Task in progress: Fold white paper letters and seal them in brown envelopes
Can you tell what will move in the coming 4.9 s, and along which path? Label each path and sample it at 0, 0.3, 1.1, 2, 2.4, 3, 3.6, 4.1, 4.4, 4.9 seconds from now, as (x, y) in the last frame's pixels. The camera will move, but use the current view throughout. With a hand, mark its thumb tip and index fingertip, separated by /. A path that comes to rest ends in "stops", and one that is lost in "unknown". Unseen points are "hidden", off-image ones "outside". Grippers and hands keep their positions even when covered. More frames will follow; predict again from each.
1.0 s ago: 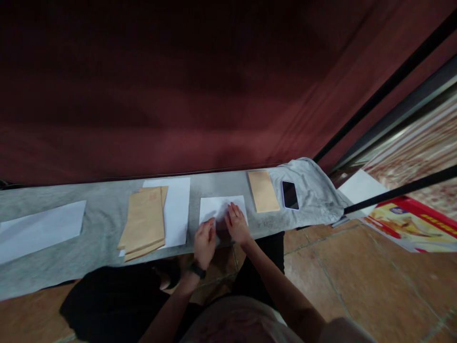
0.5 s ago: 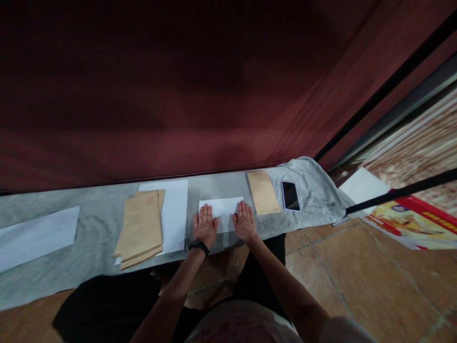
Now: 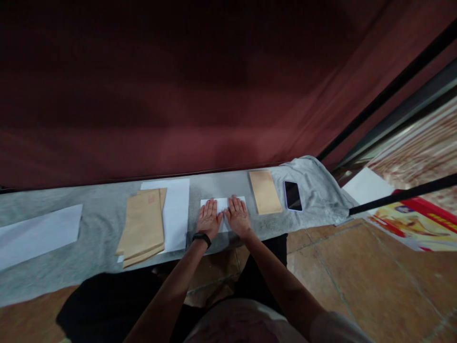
left hand: (220, 215)/(216, 202) (214, 219)/(206, 207) (206, 223)/(201, 210) unknown
right hand: (226, 211)/(230, 200) (232, 215)/(237, 203) (232, 236)/(234, 220) (239, 222)/(236, 222) (245, 228)/(248, 215) (233, 224)/(237, 211) (227, 220)/(225, 208) (225, 212)/(225, 200) (228, 211)/(231, 199) (235, 221)/(239, 207)

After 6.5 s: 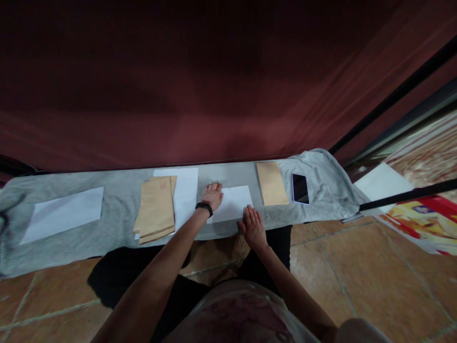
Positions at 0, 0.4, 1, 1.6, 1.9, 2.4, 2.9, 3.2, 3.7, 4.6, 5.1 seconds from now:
left hand: (222, 194)/(222, 187) (217, 200)/(216, 201) (215, 210)/(213, 208) (226, 217)/(221, 204) (221, 213)/(217, 201) (219, 196)/(218, 186) unknown
right hand: (241, 223)/(245, 209) (249, 218)/(249, 204) (239, 223)/(232, 210) (228, 220)/(228, 208) (236, 213)/(236, 202) (234, 194)/(233, 185) (244, 220)/(235, 210) (248, 223)/(237, 212) (240, 211)/(238, 211) (239, 209)/(240, 200) (227, 213)/(224, 201)

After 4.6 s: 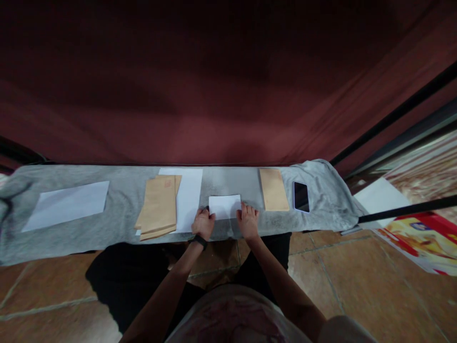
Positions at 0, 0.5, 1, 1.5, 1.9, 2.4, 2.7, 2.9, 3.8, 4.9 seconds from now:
folded white paper letter: (225, 207) (225, 207) (224, 207) (225, 206) (226, 195) (232, 205) stops
left hand: (212, 215)/(210, 217) (224, 213)/(222, 201) (224, 214)/(215, 201) (225, 216)/(218, 203) (224, 197)/(230, 196) (230, 215)/(233, 220) (234, 217)/(232, 204) (232, 218)/(234, 205) (227, 211)/(225, 198) (229, 211)/(224, 197)
right hand: (240, 212)/(241, 204) (228, 216)/(226, 204) (238, 207)/(239, 197) (240, 206)/(239, 206) (240, 199)/(239, 195) (247, 209)/(248, 199) (243, 209)/(246, 198) (231, 211)/(229, 201) (232, 208)/(234, 197) (239, 208)/(245, 197)

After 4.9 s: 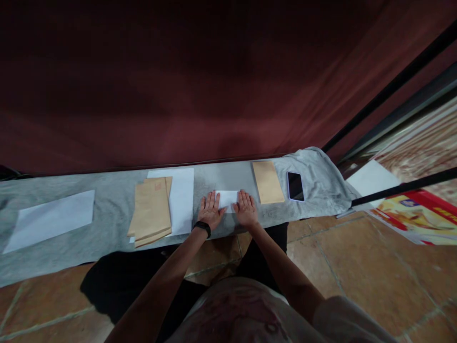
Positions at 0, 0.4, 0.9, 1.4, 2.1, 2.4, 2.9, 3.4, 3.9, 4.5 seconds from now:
left hand: (224, 208)/(218, 195) (220, 213)/(216, 200) (229, 210)/(228, 198) (222, 210)/(221, 198) (214, 215)/(219, 207) (211, 213)/(219, 207) (214, 197)/(212, 198) (215, 206)/(214, 196) (229, 208)/(225, 198) (226, 210)/(219, 198)
right hand: (234, 205)/(239, 193) (237, 205)/(241, 193) (237, 205)/(241, 194) (228, 208)/(230, 196) (234, 215)/(234, 202) (232, 215)/(233, 203) (241, 194)/(239, 192) (236, 200)/(236, 190) (228, 211)/(226, 198) (237, 206)/(239, 195)

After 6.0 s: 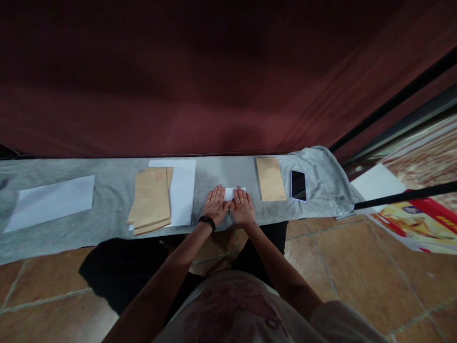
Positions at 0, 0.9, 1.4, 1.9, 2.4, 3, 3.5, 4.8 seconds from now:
folded white paper letter: (230, 198) (231, 198) (230, 199) (229, 199) (235, 186) (229, 199) stops
left hand: (228, 203)/(224, 190) (225, 212)/(228, 199) (221, 212)/(219, 200) (218, 198)/(216, 193) (219, 188)/(218, 187) (218, 201)/(213, 186) (225, 205)/(229, 194) (234, 210)/(235, 198)
right hand: (233, 203)/(235, 191) (229, 209)/(230, 197) (238, 211)/(242, 199) (238, 211)/(242, 198) (236, 196)/(231, 190) (245, 202)/(248, 193) (234, 202)/(233, 193) (237, 216)/(237, 204)

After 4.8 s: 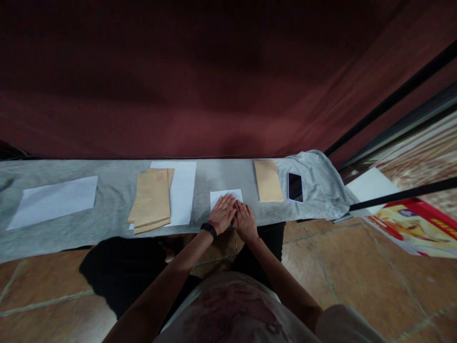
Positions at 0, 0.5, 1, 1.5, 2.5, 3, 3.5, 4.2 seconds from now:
left hand: (233, 210)/(234, 199) (240, 202)/(241, 191) (239, 213)/(244, 203) (223, 203)/(224, 191) unknown
right hand: (235, 217)/(235, 205) (236, 222)/(236, 209) (242, 222)/(238, 212) (243, 222)/(239, 212) (236, 204)/(233, 209) (226, 204)/(224, 196) (227, 207)/(230, 195) (219, 205)/(218, 194)

